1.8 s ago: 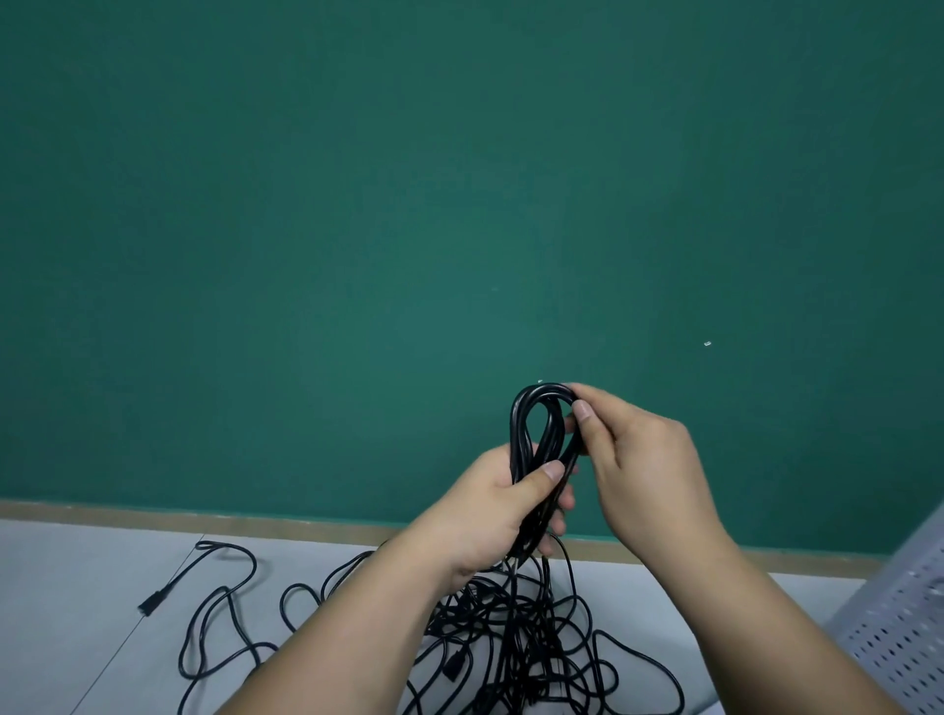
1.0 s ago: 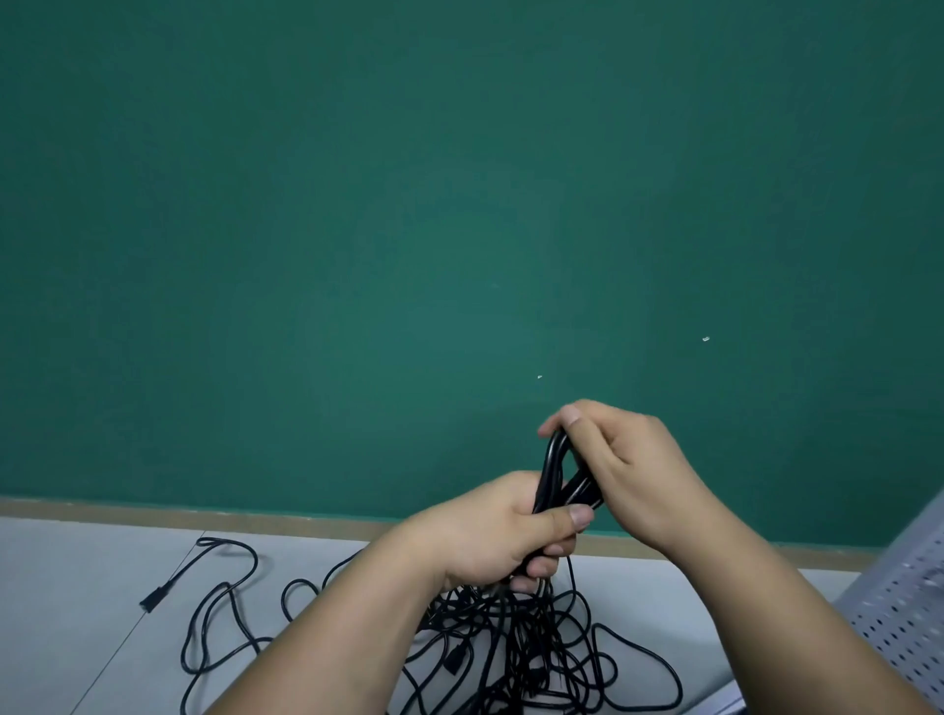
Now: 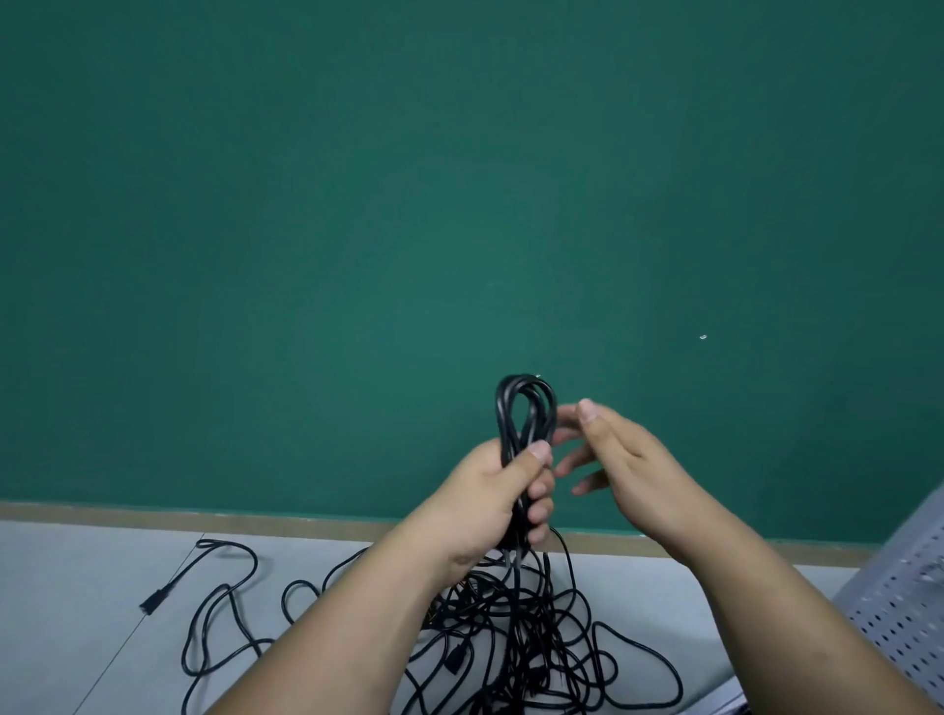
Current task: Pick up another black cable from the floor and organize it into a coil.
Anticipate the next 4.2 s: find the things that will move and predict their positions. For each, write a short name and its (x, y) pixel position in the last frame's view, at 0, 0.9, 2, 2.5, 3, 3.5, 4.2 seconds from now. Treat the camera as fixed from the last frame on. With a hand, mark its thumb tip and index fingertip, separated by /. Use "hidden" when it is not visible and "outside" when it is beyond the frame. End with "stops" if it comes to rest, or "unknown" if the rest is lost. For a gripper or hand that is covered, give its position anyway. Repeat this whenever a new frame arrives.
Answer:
black power cable: (524, 445) (338, 385) (565, 462) (525, 431) (530, 439) (546, 464) (464, 411)
left hand: (545, 445)/(550, 466) (354, 372)/(365, 384) (589, 475)/(580, 500) (538, 433)/(554, 450) (544, 435)/(559, 465) (576, 469)/(573, 495) (493, 400)/(493, 420)
right hand: (588, 406)/(549, 421) (540, 509)/(544, 522) (581, 397)/(588, 398) (573, 418)/(566, 403) (568, 420)/(568, 406) (578, 416)/(566, 406) (527, 462)/(496, 487)

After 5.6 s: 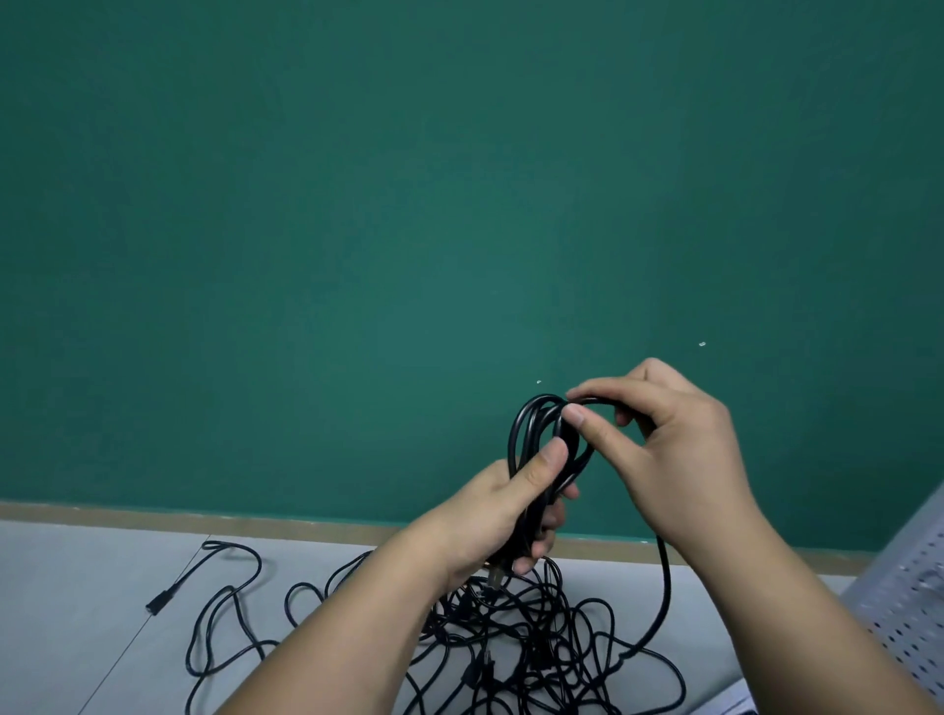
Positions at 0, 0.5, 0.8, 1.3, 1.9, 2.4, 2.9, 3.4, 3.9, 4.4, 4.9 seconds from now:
black power cable: (540, 472) (529, 479) (493, 444) (532, 464) (538, 482) (570, 472) (574, 481) (564, 507) (579, 515) (567, 489) (449, 403)
left hand: (566, 442)/(574, 494) (550, 514)/(558, 507) (516, 469)/(527, 458) (564, 498)/(585, 484) (577, 508)/(564, 522) (600, 506)/(576, 463) (598, 494)/(592, 501) (576, 535)/(576, 529) (597, 537)/(596, 538) (584, 511)/(585, 512) (475, 406)/(476, 405)
right hand: (568, 414)/(569, 396) (540, 457)/(547, 426) (570, 430)/(569, 438) (568, 402)/(562, 392) (555, 414)/(537, 393) (556, 432)/(578, 426) (556, 426)/(573, 429) (536, 459)/(554, 456) (548, 464)/(566, 461) (589, 414)/(564, 391) (513, 552)/(507, 567)

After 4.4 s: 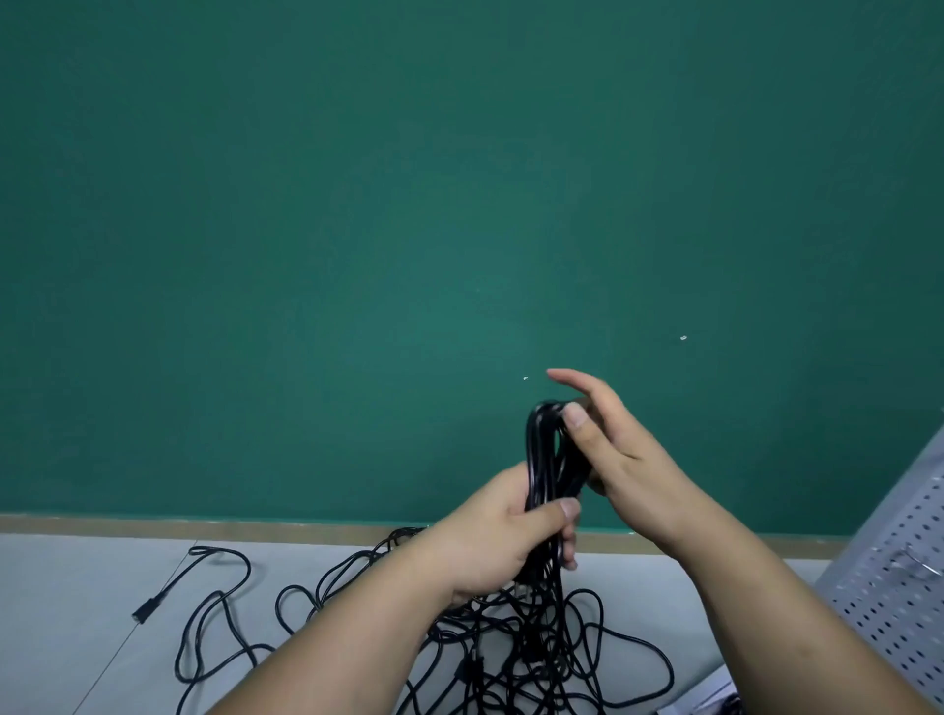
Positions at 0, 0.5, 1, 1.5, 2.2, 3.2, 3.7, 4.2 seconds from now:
black power cable: (552, 481) (435, 400) (458, 413) (536, 466) (533, 447) (543, 451) (492, 419) (353, 378)
left hand: (569, 502)/(570, 503) (461, 402)/(462, 401) (468, 421)/(472, 403) (557, 476)/(555, 477) (544, 465)/(547, 467) (558, 469)/(567, 422) (511, 429)/(519, 432) (381, 380)/(384, 382)
right hand: (572, 407)/(548, 385) (501, 545)/(495, 560) (531, 433)/(518, 421) (539, 442)/(580, 420) (574, 386)/(577, 394) (574, 404)/(567, 393) (548, 436)/(519, 435) (543, 452)/(520, 457)

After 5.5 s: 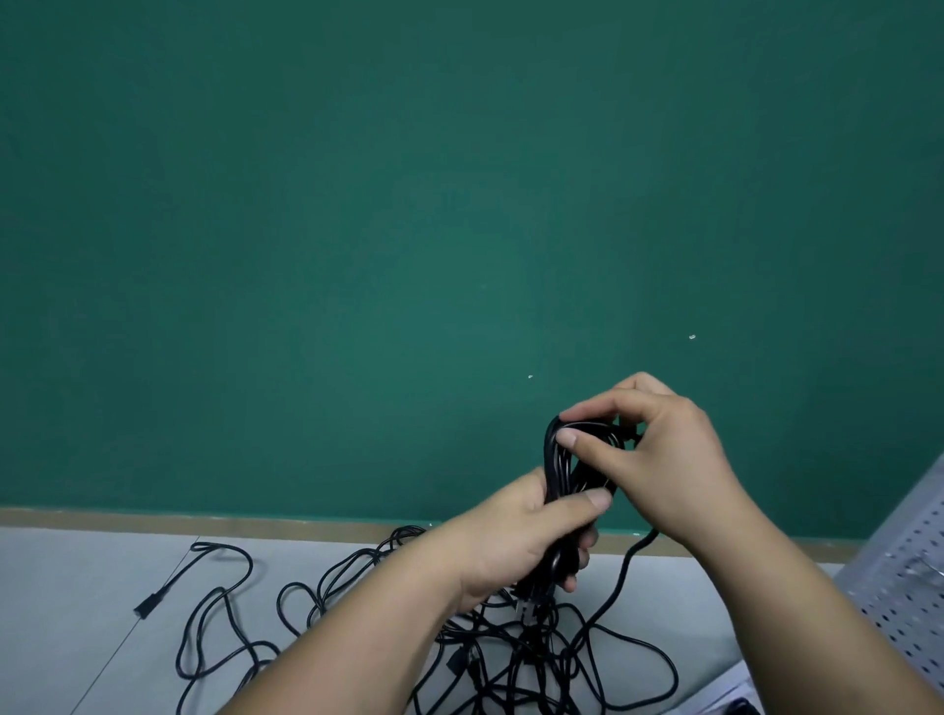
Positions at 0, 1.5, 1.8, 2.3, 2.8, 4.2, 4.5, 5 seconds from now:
black power cable: (569, 494) (523, 438) (528, 443) (545, 461) (472, 417) (560, 478) (563, 495) (503, 441)
left hand: (600, 479)/(589, 500) (539, 452)/(543, 452) (548, 461)/(552, 437) (563, 482)/(575, 474) (497, 426)/(500, 425) (545, 416)/(604, 480) (579, 491)/(579, 506) (520, 436)/(521, 446)
right hand: (561, 436)/(567, 422) (570, 412)/(558, 407) (574, 417)/(561, 402) (583, 399)/(577, 445) (542, 444)/(515, 497) (571, 423)/(585, 405) (554, 435)/(614, 439) (593, 424)/(592, 434)

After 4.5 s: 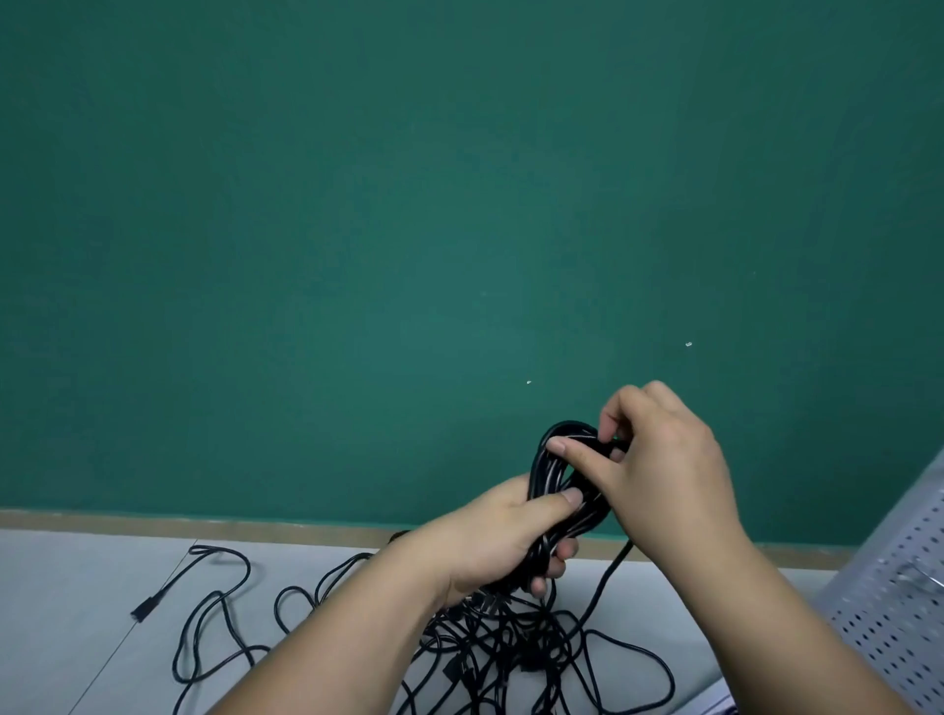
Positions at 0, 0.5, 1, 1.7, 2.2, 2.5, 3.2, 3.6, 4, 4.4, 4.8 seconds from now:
black power cable: (561, 498) (502, 446) (549, 455) (549, 465) (547, 472) (541, 458) (403, 394) (420, 393) (526, 466) (552, 501) (561, 516)
left hand: (577, 495)/(577, 510) (519, 440)/(519, 451) (563, 466)/(567, 467) (560, 488)/(568, 468) (570, 491)/(580, 485) (565, 483)/(571, 467) (437, 400)/(417, 396) (457, 398)/(430, 392) (549, 463)/(546, 466) (551, 443)/(579, 512) (569, 536)/(572, 526)
right hand: (552, 440)/(611, 444) (590, 429)/(589, 439) (598, 401)/(593, 416) (597, 408)/(585, 403) (591, 412)/(578, 405) (589, 406)/(555, 421) (515, 572)/(524, 583) (557, 476)/(556, 476) (557, 454)/(571, 418) (566, 461)/(566, 441) (561, 492)/(593, 465)

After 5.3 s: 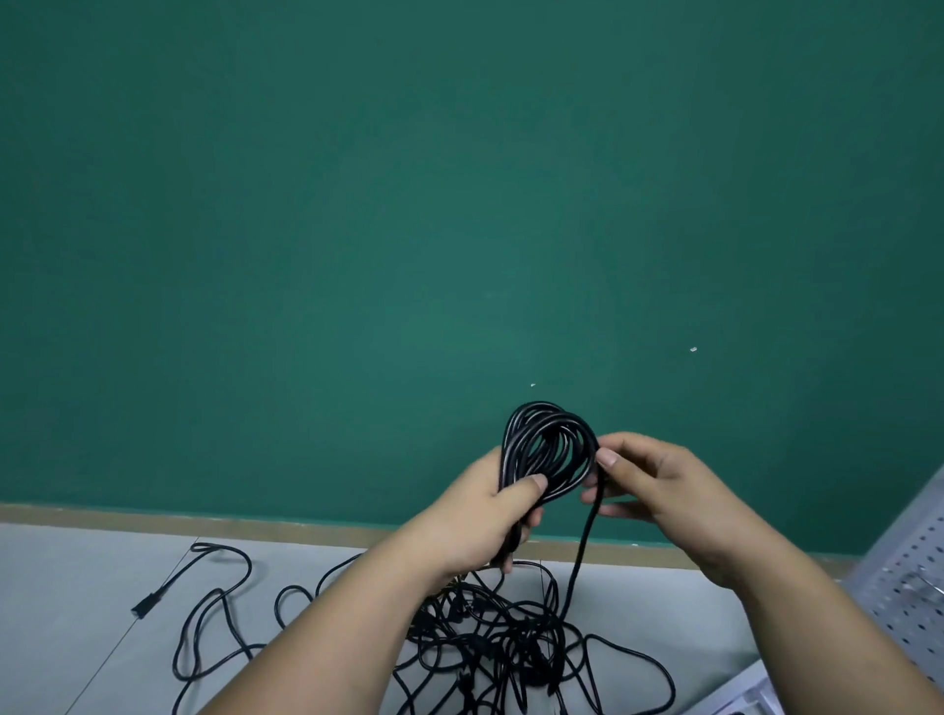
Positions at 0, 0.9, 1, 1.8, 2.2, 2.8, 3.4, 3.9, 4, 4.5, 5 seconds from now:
black power cable: (537, 469) (555, 454) (555, 454) (418, 397) (357, 374) (525, 453) (531, 464) (536, 468) (554, 474) (546, 457) (539, 459)
left hand: (542, 479)/(539, 480) (571, 476)/(564, 441) (573, 479)/(565, 438) (457, 400)/(458, 404) (391, 379)/(368, 368) (566, 462)/(552, 443) (558, 497)/(558, 480) (547, 501)/(550, 455) (557, 511)/(569, 469) (564, 488)/(564, 470) (551, 491)/(564, 450)
right hand: (604, 453)/(582, 463) (601, 419)/(585, 407) (602, 418)/(584, 407) (499, 540)/(484, 552) (520, 488)/(524, 503) (587, 417)/(578, 409) (573, 431)/(592, 434) (602, 401)/(592, 389) (611, 401)/(609, 395) (609, 407)/(578, 401) (594, 419)/(578, 401)

